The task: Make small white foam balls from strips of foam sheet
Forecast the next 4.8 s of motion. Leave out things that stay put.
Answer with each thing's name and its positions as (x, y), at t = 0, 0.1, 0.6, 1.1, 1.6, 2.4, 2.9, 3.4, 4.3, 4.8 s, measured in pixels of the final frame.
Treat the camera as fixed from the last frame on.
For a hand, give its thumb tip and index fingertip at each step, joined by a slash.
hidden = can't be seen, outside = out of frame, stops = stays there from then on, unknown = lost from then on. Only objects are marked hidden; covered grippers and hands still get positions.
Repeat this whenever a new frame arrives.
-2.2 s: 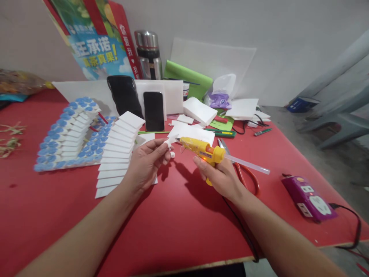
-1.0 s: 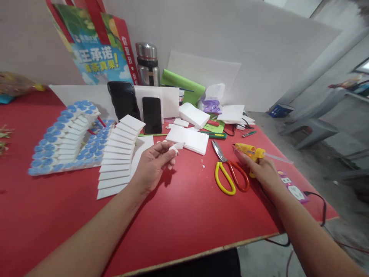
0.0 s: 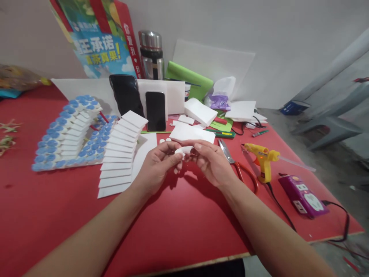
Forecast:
left hand: (184, 153)/(180, 150) (184, 153)/(180, 151) (183, 152)/(178, 150) (184, 151)/(177, 152) (185, 152)/(175, 152) (186, 156)/(174, 154) stops
right hand: (194, 145)/(185, 145) (194, 146)/(186, 146) (191, 150)/(184, 147) (189, 156)/(183, 148) (189, 157)/(181, 150) (188, 159)/(178, 153) (190, 161)/(174, 153) (189, 163)/(174, 151) (183, 163)/(172, 147) (182, 164)/(171, 146)

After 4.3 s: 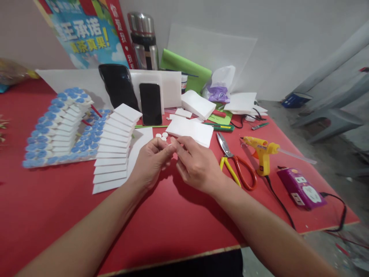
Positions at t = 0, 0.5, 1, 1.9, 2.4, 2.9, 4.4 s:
small rolled white foam strip: hidden hidden (175, 143) (179, 145) (177, 144) (169, 136) (166, 136)
left hand: (178, 143)/(166, 152) (176, 141)/(167, 150) (178, 142)/(174, 147) (179, 145)/(181, 142) (179, 145)/(180, 141) (170, 138)/(170, 131) (169, 138)/(168, 133)
right hand: (178, 158)/(166, 141) (177, 159)/(165, 140) (184, 147)/(179, 144) (190, 147)/(195, 158) (258, 167)/(263, 167) unknown

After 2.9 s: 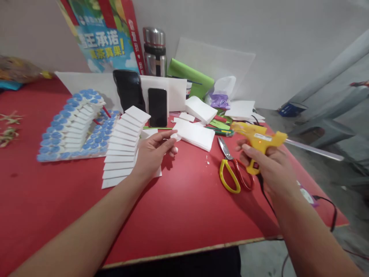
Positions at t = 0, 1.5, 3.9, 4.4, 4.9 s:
yellow hot glue gun: hidden hidden (224, 144) (256, 150) (254, 148)
small rolled white foam strip: (175, 137) (172, 137) (175, 138) (181, 142) (178, 143)
left hand: (177, 139)/(177, 133) (175, 138)/(174, 134) (177, 138)/(176, 137) (183, 142)/(178, 142) (180, 143)/(176, 143)

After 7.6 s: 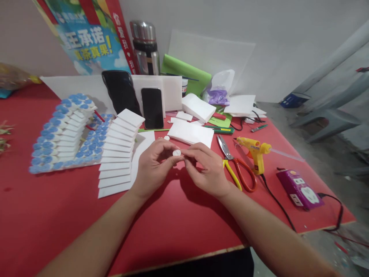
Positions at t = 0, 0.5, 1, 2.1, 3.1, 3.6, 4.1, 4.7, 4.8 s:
scissors with yellow and red handles: (230, 158) (230, 158) (230, 158) (229, 162) (200, 169) (200, 169) (201, 172) (208, 178) (209, 179)
small rolled white foam strip: (177, 153) (179, 149) (180, 152) (174, 145) (183, 152) (185, 152) (189, 155) (196, 153) (194, 153)
left hand: (183, 154)/(179, 153) (181, 152)/(177, 148) (181, 153)/(180, 152) (176, 148)/(173, 144) (186, 156)/(181, 152) (185, 155)/(182, 154) (188, 157)/(185, 156) (192, 161)/(188, 160) (192, 161)/(188, 158)
right hand: (188, 159)/(179, 155) (192, 149)/(190, 145) (186, 152)/(183, 155) (235, 176)/(232, 168) (191, 183)/(200, 165) (187, 181)/(197, 168) (192, 183)/(199, 167) (196, 190)/(204, 173) (197, 192)/(205, 174)

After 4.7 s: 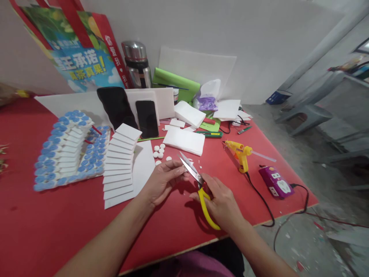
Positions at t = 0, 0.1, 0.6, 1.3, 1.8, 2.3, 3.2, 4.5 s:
scissors with yellow and red handles: (201, 182) (202, 183) (206, 177) (207, 174) (197, 173) (195, 173) (208, 171) (201, 177)
small rolled white foam strip: (190, 162) (188, 162) (182, 163) stops
left hand: (187, 169)/(184, 168) (186, 169)/(184, 166) (183, 167)/(181, 159) (181, 164)/(177, 157) (182, 165)/(175, 154) (182, 165)/(176, 160) (180, 164)/(177, 157) (183, 166)/(178, 160)
right hand: (192, 193)/(198, 177) (193, 194)/(199, 178) (197, 194)/(205, 170) (196, 188)/(205, 168) (188, 184)/(198, 165) (191, 182)/(198, 165) (198, 180)/(204, 169) (192, 191)/(200, 170)

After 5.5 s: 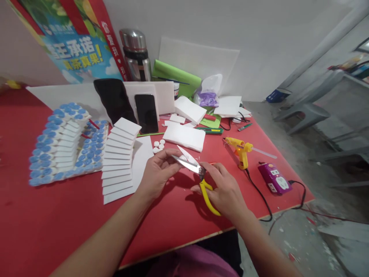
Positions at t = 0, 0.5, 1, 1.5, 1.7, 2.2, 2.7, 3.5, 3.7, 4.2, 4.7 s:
scissors with yellow and red handles: (202, 172) (200, 173) (208, 174) (202, 172) (201, 172) (200, 174) (203, 174) (221, 167) (227, 169) stops
small rolled white foam strip: (182, 158) (183, 158) (183, 158) (183, 157) (182, 157) (180, 156) (181, 157) (178, 155) (190, 163) (191, 182) (183, 180)
left hand: (183, 164)/(180, 156) (184, 163)/(177, 156) (186, 163)/(180, 156) (184, 163)/(180, 155) (183, 162)/(179, 152) (183, 161)/(175, 151) (183, 160)/(176, 150) (179, 157)/(178, 153) (192, 165)/(189, 159) (191, 184)/(191, 179) (183, 185)/(186, 179)
right hand: (194, 184)/(201, 164) (193, 184)/(199, 166) (197, 186)/(203, 173) (193, 185)/(201, 165) (193, 184)/(200, 166) (193, 184)/(199, 169) (197, 183)/(201, 170) (220, 174)/(224, 171) (211, 170)/(211, 163) (197, 177)/(192, 186) (186, 177)/(182, 182)

